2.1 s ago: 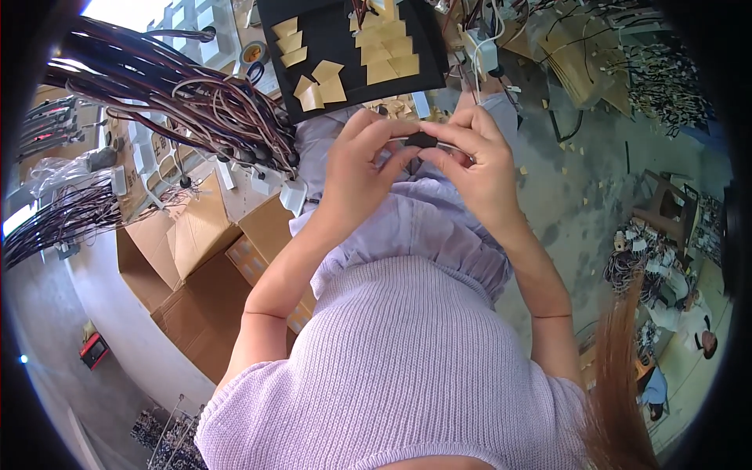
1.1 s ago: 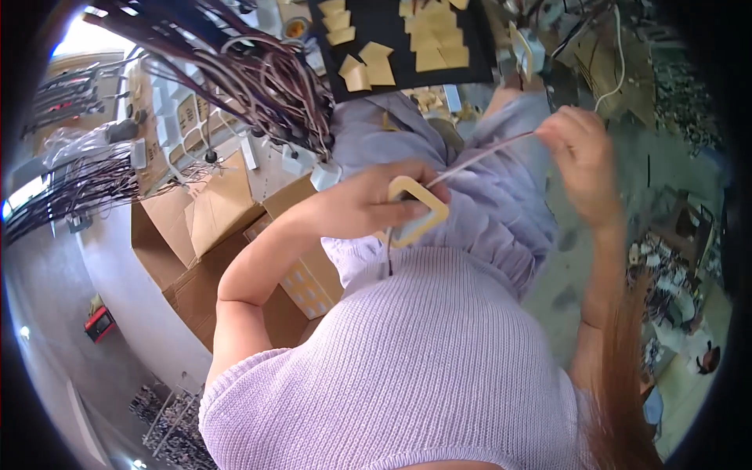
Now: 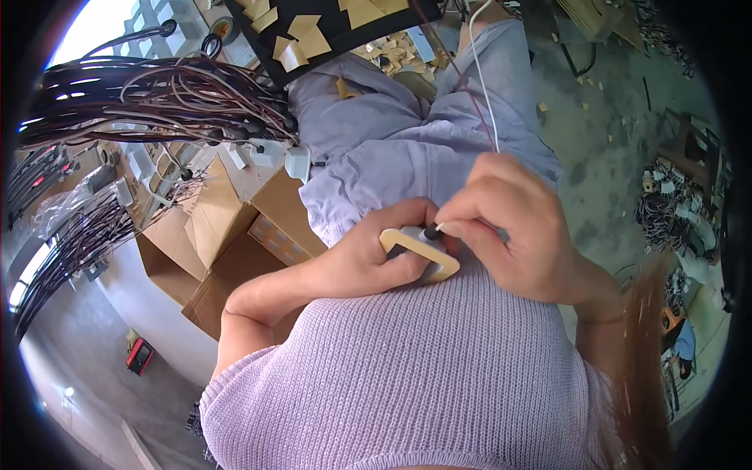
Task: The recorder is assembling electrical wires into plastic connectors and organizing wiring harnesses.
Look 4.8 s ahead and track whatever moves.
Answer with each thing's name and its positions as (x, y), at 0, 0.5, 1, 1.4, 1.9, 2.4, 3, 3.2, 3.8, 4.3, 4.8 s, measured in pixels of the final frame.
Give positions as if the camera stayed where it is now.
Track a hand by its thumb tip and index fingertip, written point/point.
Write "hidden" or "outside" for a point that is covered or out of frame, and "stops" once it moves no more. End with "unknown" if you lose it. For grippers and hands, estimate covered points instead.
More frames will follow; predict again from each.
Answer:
white plastic housing with yellow rim: (419, 251) (391, 84) (398, 90) (369, 190) (315, 173) (265, 158) stops
white and dark red wire pair: (484, 103) (395, 6) (404, 16) (447, 122) (389, 223) hidden hidden hidden hidden hidden hidden
white and dark red wire pair: hidden hidden hidden hidden hidden hidden (506, 124) (540, 67) (475, 26) (344, 94) (345, 56)
left hand: (429, 260)/(447, 225) (377, 71)/(379, 50) (384, 68)/(401, 56) (365, 206)/(384, 171) (302, 264)/(322, 241) (93, 266)/(79, 275) (382, 160)/(380, 151) (407, 144)/(400, 136) (149, 148)/(144, 166) (159, 141)/(149, 162) (121, 235)/(123, 221)
right hand: (453, 214)/(457, 210) (397, 161)/(423, 139) (417, 152)/(437, 122) (502, 109)/(439, 66) (406, 236)/(391, 201) unknown

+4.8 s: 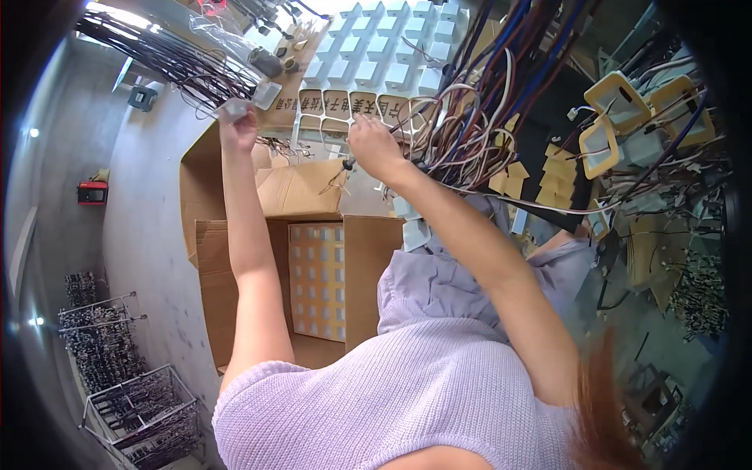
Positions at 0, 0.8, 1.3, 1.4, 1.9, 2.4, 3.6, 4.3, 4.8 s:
white and dark red wire pair: (505, 197) (631, 295) (627, 296) (576, 285) (600, 314) (603, 296) (571, 302) (568, 297) (559, 291)
white plastic housing with yellow rim: (235, 109) (523, 261) (526, 261) (526, 267) (517, 275) (542, 279) (598, 281) stops
left hand: (226, 107)/(240, 101) (513, 261)/(533, 246) (514, 295)/(535, 267) (513, 300)/(537, 272) (513, 292)/(526, 280) (515, 267)/(523, 259) (537, 223)/(570, 285) (538, 245)/(572, 284) (532, 274)/(561, 288)
right hand: (352, 140)/(356, 129) (558, 279)/(565, 268) (564, 282)/(565, 272) (559, 284)/(559, 275) (539, 290)/(553, 286) (532, 302)/(558, 263) (557, 300)/(562, 299) (559, 294)/(564, 294) (576, 298)/(579, 297)

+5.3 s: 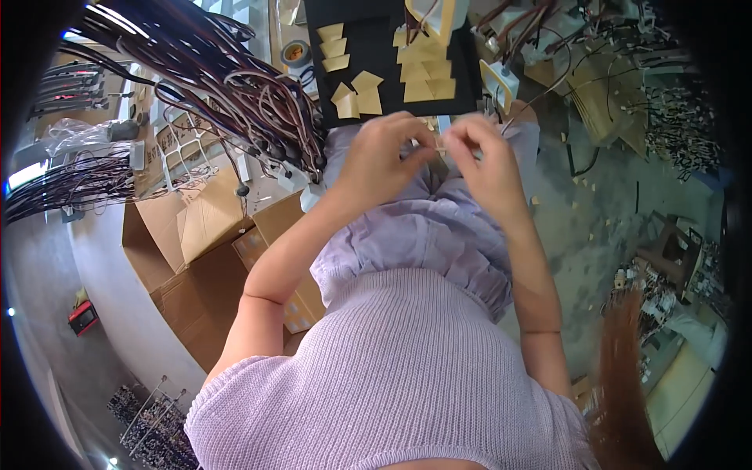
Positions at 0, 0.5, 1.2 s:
white and dark red wire pair: (443, 148) (428, 85) (442, 90)
left hand: (425, 154)/(427, 143) (405, 76)/(406, 69) (404, 67)/(406, 64)
right hand: (452, 133)/(452, 131) (402, 23)/(402, 18) (430, 19)/(430, 15)

